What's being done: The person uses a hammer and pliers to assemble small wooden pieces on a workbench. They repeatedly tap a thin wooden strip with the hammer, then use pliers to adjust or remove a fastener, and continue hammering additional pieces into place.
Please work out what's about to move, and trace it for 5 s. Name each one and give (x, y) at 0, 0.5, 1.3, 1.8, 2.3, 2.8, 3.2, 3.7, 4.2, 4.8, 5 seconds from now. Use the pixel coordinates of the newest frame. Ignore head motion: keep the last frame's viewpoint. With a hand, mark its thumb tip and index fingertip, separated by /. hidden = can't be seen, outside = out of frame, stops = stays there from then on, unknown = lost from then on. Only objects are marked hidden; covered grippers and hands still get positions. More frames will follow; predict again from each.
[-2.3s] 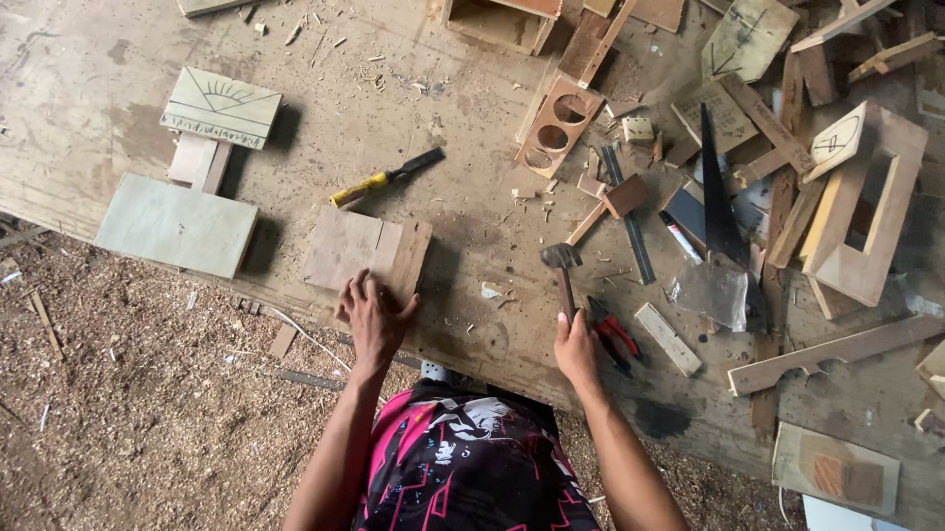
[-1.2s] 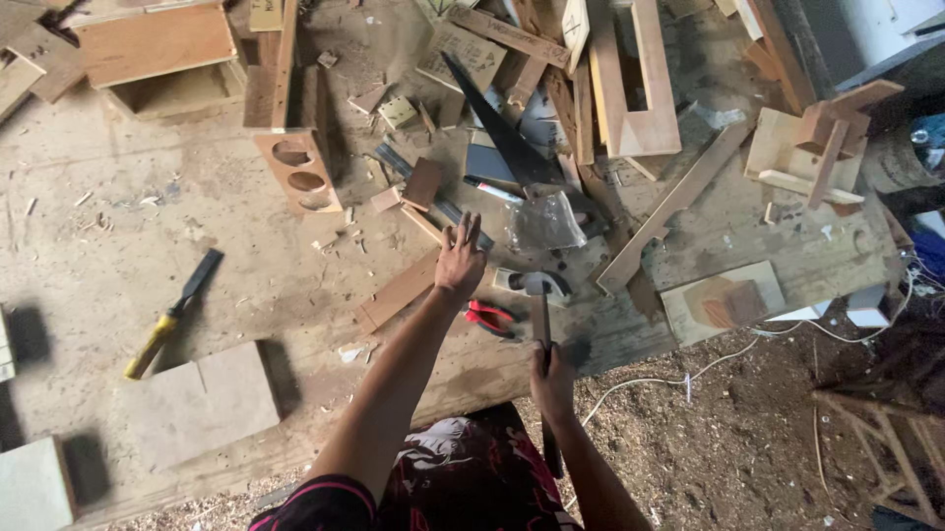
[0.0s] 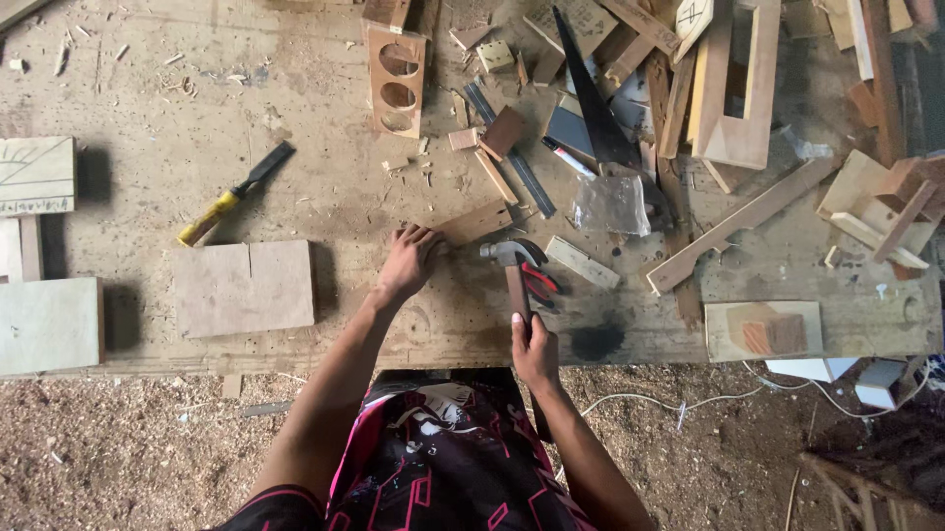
claw hammer with wooden handle: (518, 289) (496, 280) (485, 279) (482, 280) (481, 278) (487, 278) (496, 281) (522, 289) (505, 270) (483, 269) (483, 266)
thin brown wooden strip: (468, 227) (462, 226) (465, 227) (463, 230) (462, 232) (464, 230) (453, 226) (443, 252) (428, 246) (413, 247) (414, 248)
left hand: (442, 249)/(441, 233) (444, 256)/(443, 239) (439, 267)/(447, 246) (436, 263)/(445, 244) (440, 264)/(446, 245) (440, 260)/(448, 243) (441, 269)/(438, 250) (445, 258)/(472, 234) (428, 266)/(408, 209) (417, 263)/(404, 227) (420, 259)/(406, 221)
right hand: (516, 316)/(522, 329) (497, 309)/(506, 318) (490, 310)/(501, 311) (488, 307)/(498, 311) (486, 307)/(497, 309) (487, 306)/(500, 304) (498, 310)/(509, 312) (522, 316)/(531, 315) (507, 301)/(518, 304) (488, 297)/(501, 294) (485, 293)/(497, 293)

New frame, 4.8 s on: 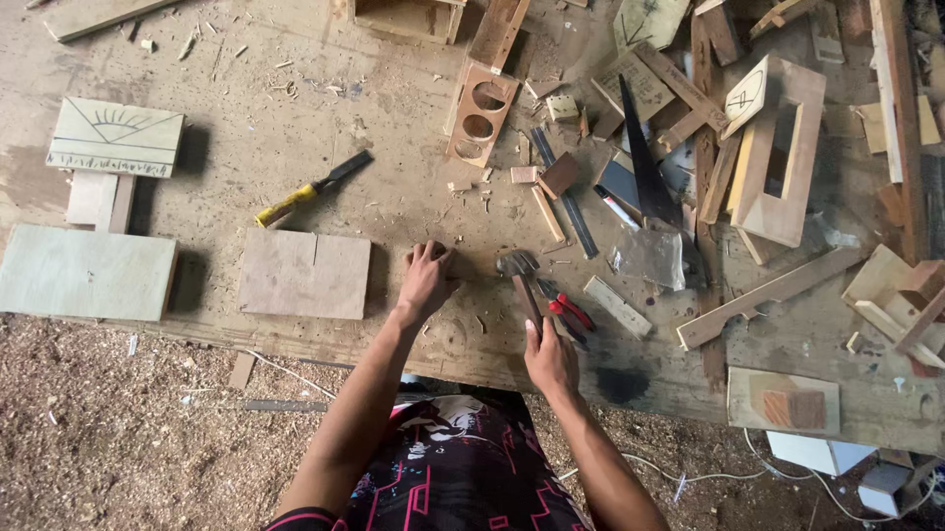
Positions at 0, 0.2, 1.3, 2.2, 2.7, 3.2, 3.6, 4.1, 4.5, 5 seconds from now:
claw hammer with wooden handle: (526, 296) (526, 294) (517, 261) (529, 261) (537, 286) (503, 339) (507, 318) (504, 316) (546, 274) (522, 255)
left hand: (458, 285)/(452, 249) (462, 281)/(455, 244) (456, 291)/(436, 254) (456, 292)/(436, 258) (425, 257)/(436, 222) (455, 271)/(461, 244) (451, 268)/(462, 244) (437, 258)/(461, 238) (447, 275)/(416, 229) (455, 281)/(428, 252)
right hand: (528, 323)/(538, 323) (526, 319)/(535, 322) (513, 293)/(524, 288) (523, 291)/(535, 286) (542, 309)/(550, 306) (511, 350)/(526, 330) (512, 334)/(529, 313) (514, 335)/(526, 320) (542, 309)/(552, 308) (523, 283)/(533, 283)

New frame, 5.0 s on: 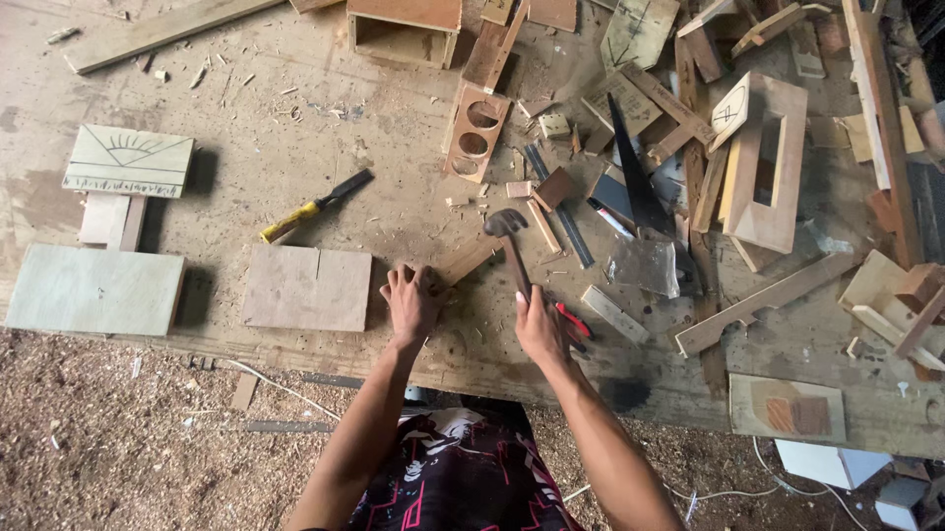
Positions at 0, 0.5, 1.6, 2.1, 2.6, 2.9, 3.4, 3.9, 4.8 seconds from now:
claw hammer with wooden handle: (517, 265) (509, 258) (519, 267) (519, 257) (549, 296) (581, 281) (591, 286) (541, 282) (555, 287)
thin brown wooden strip: (462, 263) (461, 265) (466, 260) (466, 257) (464, 257) (464, 255) (460, 260) (418, 244) (447, 257)
pinkish rectangular plywood block: (307, 288) (307, 288) (307, 288) (307, 288) (307, 288) (307, 288) (307, 288) (264, 289) (269, 295)
left hand: (452, 292)/(426, 266) (449, 298)/(429, 269) (443, 296)/(424, 269) (448, 298)/(427, 274) (434, 291)/(419, 264) (426, 285)/(418, 259) (423, 289)/(416, 263) (415, 273)/(390, 261) (432, 285)/(423, 280)
right hand: (519, 293)/(529, 293) (513, 286)/(523, 285) (505, 286)/(520, 285) (513, 288)/(523, 291) (542, 317)/(552, 316) (581, 288)/(566, 305) (588, 290)/(574, 311) (542, 297)/(537, 318) (555, 298)/(550, 319)

